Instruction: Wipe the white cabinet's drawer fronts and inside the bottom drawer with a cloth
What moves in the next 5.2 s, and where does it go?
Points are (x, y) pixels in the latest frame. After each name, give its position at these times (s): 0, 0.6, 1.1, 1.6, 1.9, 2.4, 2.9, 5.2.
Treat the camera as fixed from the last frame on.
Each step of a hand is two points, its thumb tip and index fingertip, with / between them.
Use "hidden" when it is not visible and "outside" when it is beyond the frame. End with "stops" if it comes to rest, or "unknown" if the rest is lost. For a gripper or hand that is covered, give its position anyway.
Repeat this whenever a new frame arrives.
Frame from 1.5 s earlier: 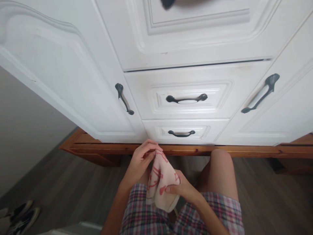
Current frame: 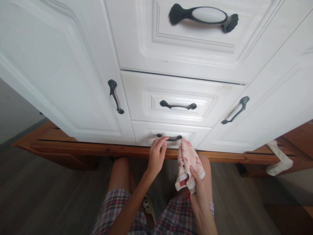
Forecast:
pink patterned cloth: (188, 165) (251, 175) (170, 146) (155, 138) (151, 127) (149, 127) (151, 153) (177, 129)
white drawer with black handle: (169, 135) (169, 141) (166, 153) (171, 163) (173, 167) (171, 167) (172, 176) hidden
left hand: (167, 144)/(171, 139) (169, 152)/(174, 150) (168, 169)/(174, 168) (167, 190)/(174, 185) (169, 193)/(175, 190) (170, 194)/(175, 190) (168, 204)/(174, 200) unknown
right hand: (189, 166)/(191, 159) (244, 180)/(258, 172) (187, 155)/(177, 140) (161, 139)/(152, 132) (158, 131)/(151, 123) (155, 132)/(144, 129) (151, 158)/(139, 150) (176, 131)/(177, 134)

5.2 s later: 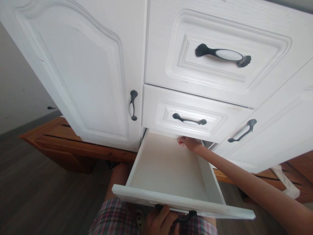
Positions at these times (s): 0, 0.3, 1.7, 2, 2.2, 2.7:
pink patterned cloth: (183, 141) (187, 148) (150, 184) (150, 176) (150, 173) (149, 165)
white drawer with black handle: hidden (177, 193) (177, 188) (174, 183) (172, 183) (173, 180)
right hand: (181, 142)/(182, 146) (188, 155)/(185, 153) (139, 182)/(136, 181) unknown

